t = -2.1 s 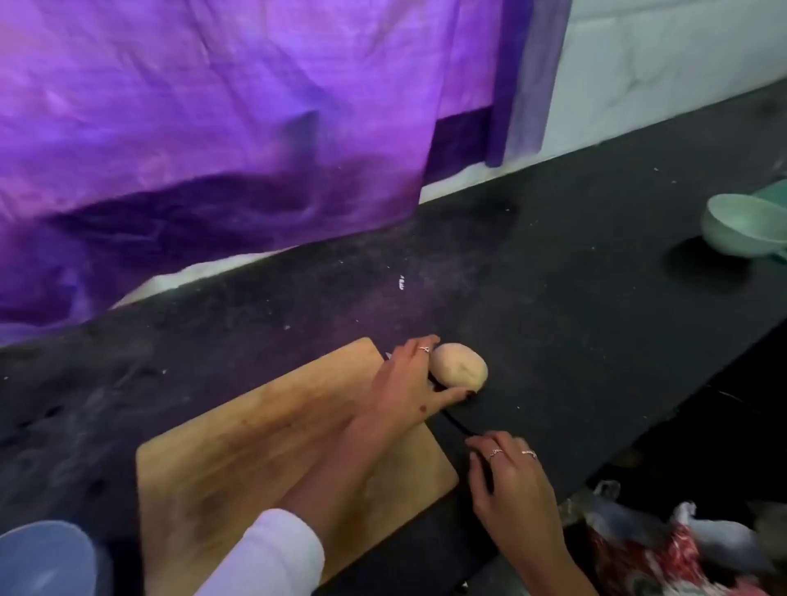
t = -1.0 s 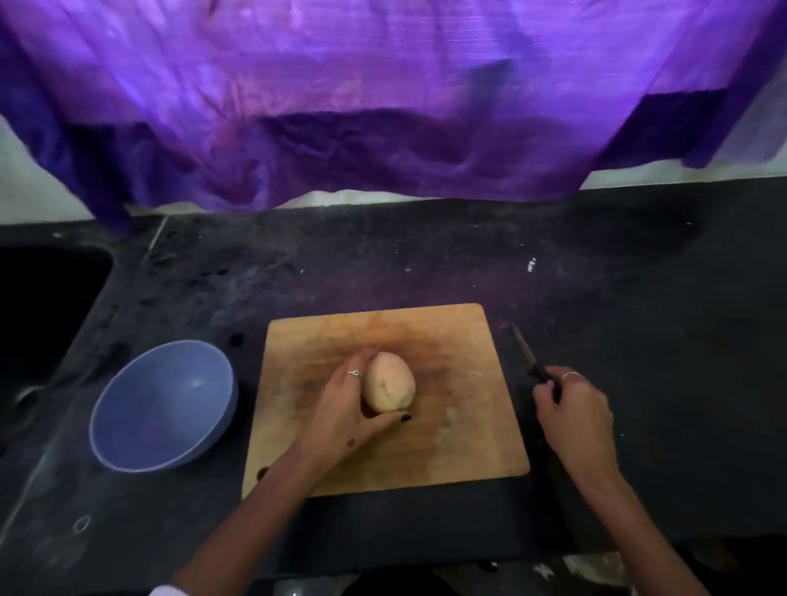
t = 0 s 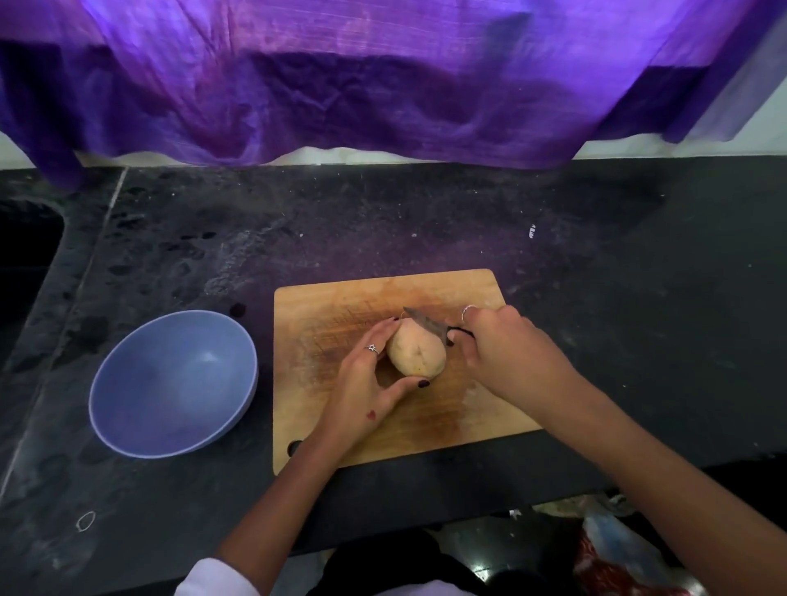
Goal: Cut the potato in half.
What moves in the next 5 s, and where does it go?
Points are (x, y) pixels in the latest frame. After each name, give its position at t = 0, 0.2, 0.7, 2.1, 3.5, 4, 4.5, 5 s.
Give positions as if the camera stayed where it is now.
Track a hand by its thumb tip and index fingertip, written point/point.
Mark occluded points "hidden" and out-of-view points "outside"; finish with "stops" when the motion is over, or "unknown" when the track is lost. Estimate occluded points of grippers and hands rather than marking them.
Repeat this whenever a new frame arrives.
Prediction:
potato: (417, 350) (417, 349) (416, 349) (418, 346) (431, 351) (437, 355) (436, 358) (441, 360)
black-handled knife: (445, 332) (442, 322) (430, 318) (438, 345) (451, 377) stops
left hand: (425, 379)/(399, 316) (423, 381)/(400, 316) (424, 378)/(398, 317) (422, 371)/(402, 320) (431, 374)/(408, 324) (434, 370)/(430, 333) (440, 379)/(439, 343) (439, 373)/(434, 337)
right hand: (448, 326)/(451, 328) (446, 312)/(444, 314) (437, 315)/(438, 314) (450, 355)/(450, 353) (444, 389)/(456, 392) (451, 378)/(461, 383) (450, 394)/(461, 398) (460, 384)/(462, 382)

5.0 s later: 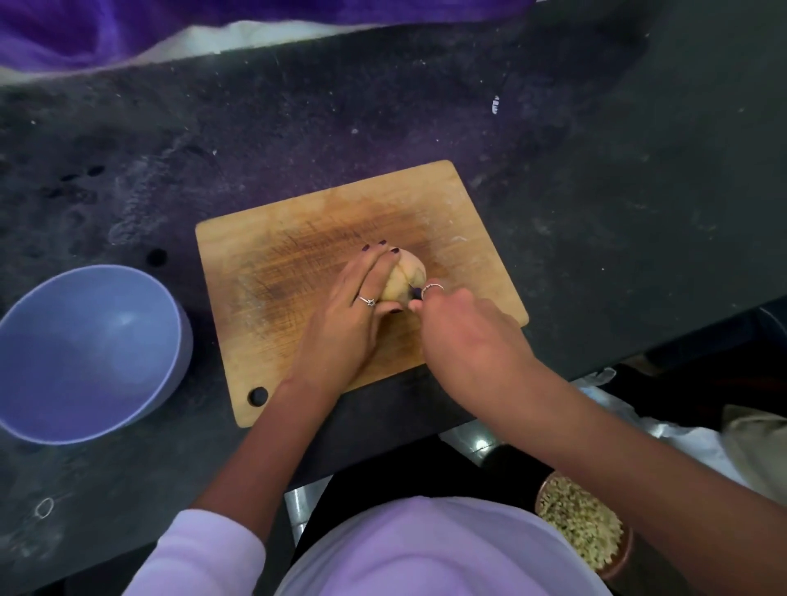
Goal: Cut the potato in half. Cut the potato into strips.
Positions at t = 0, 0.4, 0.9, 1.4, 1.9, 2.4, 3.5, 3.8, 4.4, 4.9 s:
potato: (400, 276) (397, 270) (396, 266) (397, 263) (391, 244) (374, 234) (324, 243) (336, 278) (336, 286) (337, 286)
black-handled knife: (416, 292) (421, 302) (413, 298) (412, 287) (403, 269) (387, 259) (406, 289) (422, 267) (391, 280) (361, 274)
left hand: (398, 291)/(389, 251) (388, 276)/(387, 242) (384, 275)/(382, 237) (373, 284)/(392, 248) (366, 262)/(382, 222) (349, 239)/(355, 201) (340, 265)/(314, 200) (331, 293)/(380, 262) (349, 306)/(311, 247) (347, 306)/(310, 251)
right hand: (422, 299)/(425, 296) (421, 311)/(433, 313) (406, 305)/(418, 311) (408, 288)/(420, 297) (402, 268)/(412, 280) (381, 262)/(390, 269) (413, 302)/(419, 297) (429, 275)/(437, 288) (400, 286)/(399, 286) (371, 271)/(380, 291)

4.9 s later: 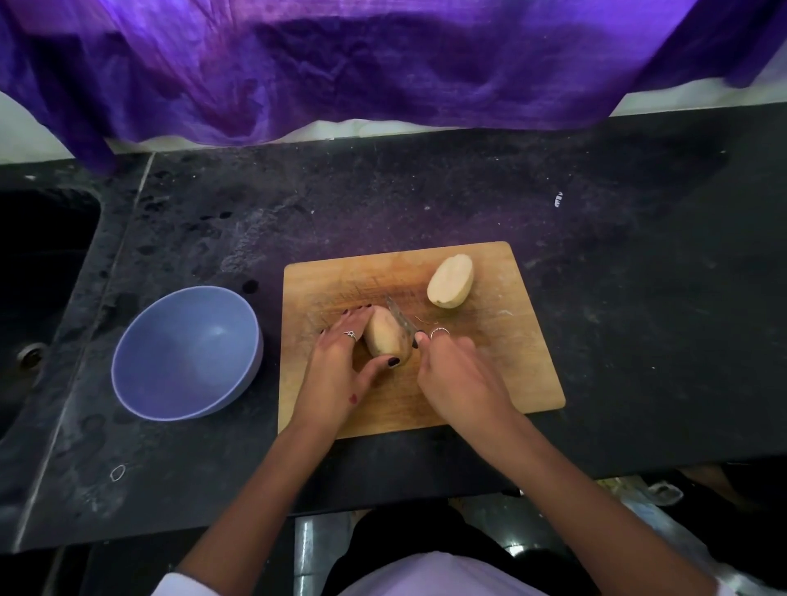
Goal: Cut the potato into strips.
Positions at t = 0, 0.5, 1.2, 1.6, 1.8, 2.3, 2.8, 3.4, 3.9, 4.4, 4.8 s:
black-handled knife: (409, 328) (401, 323) (433, 364) (420, 339) (400, 328) (388, 318) (412, 362) (416, 378) (400, 322) (396, 327) (396, 329)
potato slice: hidden hidden (405, 320) (423, 296) stops
right hand: (419, 327)/(424, 346) (402, 334)/(409, 346) (440, 377)/(448, 374) (420, 342)/(425, 369) (412, 324)/(415, 359) (385, 332)/(399, 343) (423, 373)/(420, 370) (418, 387)/(432, 402) (405, 323)/(414, 349) (398, 332)/(411, 347) (399, 341)/(401, 334)

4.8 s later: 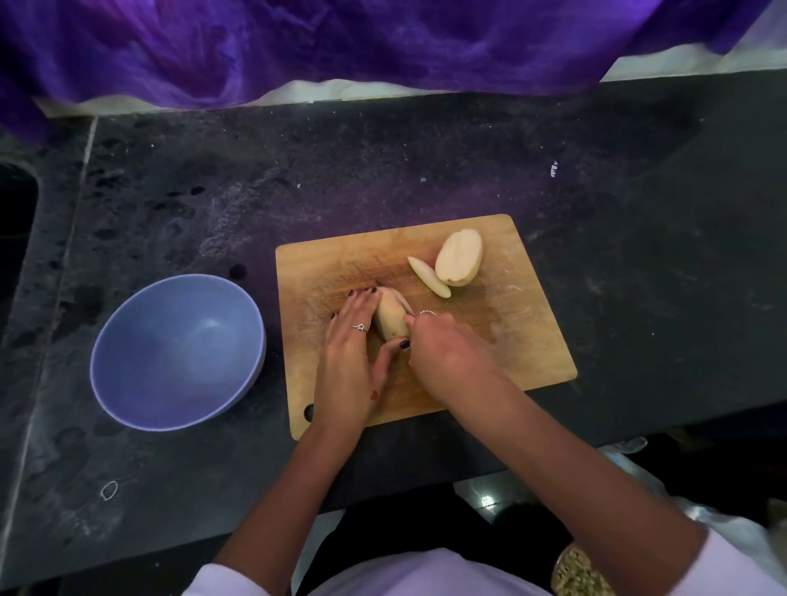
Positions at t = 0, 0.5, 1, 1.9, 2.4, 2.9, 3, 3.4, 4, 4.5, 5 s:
potato: (392, 315) (395, 317) (392, 317) (393, 316) (393, 318) (394, 314) (394, 314) (390, 316) (403, 318) (376, 339) (374, 335)
black-handled knife: (407, 311) (439, 380) (454, 334) (408, 309) (406, 312) (394, 294) (394, 296) (422, 366) (471, 349) (443, 337) (401, 332)
potato slice: hidden (411, 316) (424, 287) stops
potato slice: hidden hidden hidden hidden hidden hidden hidden (408, 313) (438, 308) (433, 311) (433, 311)
left hand: (401, 334)/(374, 288) (400, 335)/(372, 287) (402, 335)/(374, 284) (401, 335)/(373, 289) (402, 334)/(373, 291) (397, 328)/(378, 291) (398, 328)/(377, 292) (399, 331)/(373, 290) (422, 337)/(393, 276) (393, 355)/(371, 293) (385, 360)/(359, 293)
right hand: (413, 324)/(410, 316) (444, 398)/(458, 400) (467, 338)/(472, 369) (418, 303)/(417, 347) (414, 307)/(420, 363) (403, 289)/(415, 331) (403, 294)/(418, 333) (430, 370)/(447, 422) (486, 348)/(486, 398) (455, 331)/(460, 383) (410, 322)/(419, 376)

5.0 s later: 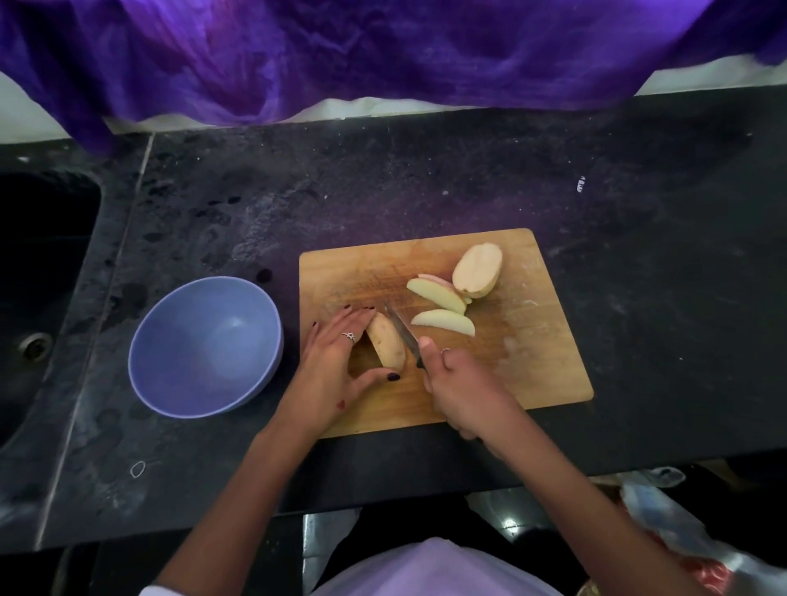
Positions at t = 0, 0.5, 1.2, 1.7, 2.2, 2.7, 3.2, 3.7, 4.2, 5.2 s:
black-handled knife: (409, 340) (396, 327) (415, 371) (428, 396) (411, 369) (394, 332) (389, 326) (382, 312) (410, 385) (394, 359)
potato slice: hidden hidden hidden (397, 337) (400, 332) (433, 318) stops
right hand: (419, 331)/(425, 384) (405, 325)/(406, 371) (425, 379)/(436, 413) (442, 408)/(454, 439) (423, 372)/(426, 414) (404, 327)/(403, 377) (398, 325)/(399, 373) (388, 327)/(397, 338) (418, 390)/(433, 440) (406, 356)/(410, 410)

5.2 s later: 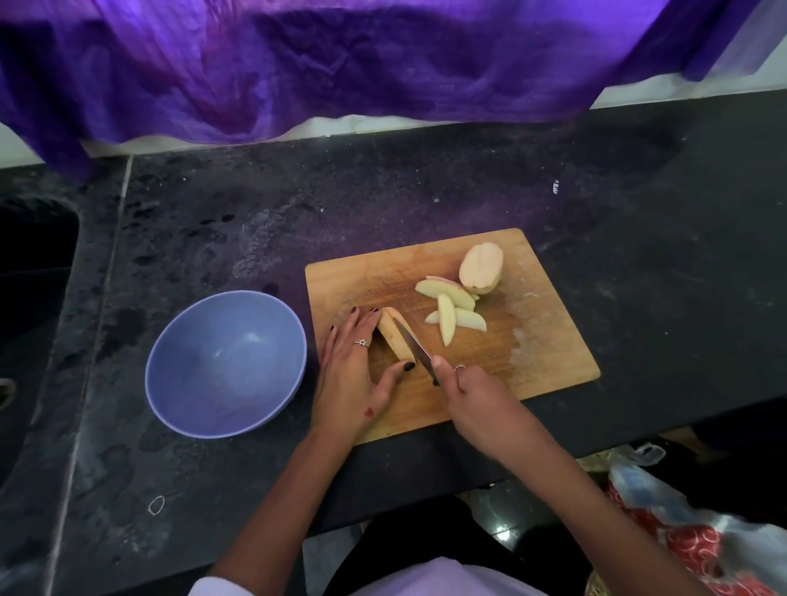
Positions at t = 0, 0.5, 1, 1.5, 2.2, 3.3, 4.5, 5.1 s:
black-handled knife: (422, 356) (409, 340) (429, 316) (405, 332) (402, 329) (397, 321) (399, 322) (403, 327)
potato slice: (406, 326) (406, 326) (429, 310) stops
right hand: (433, 352)/(442, 404) (411, 337)/(419, 375) (440, 315)/(440, 354) (414, 331)/(412, 374) (409, 329)/(416, 369) (400, 323)/(414, 362) (400, 333)/(416, 352) (403, 335)/(420, 358)

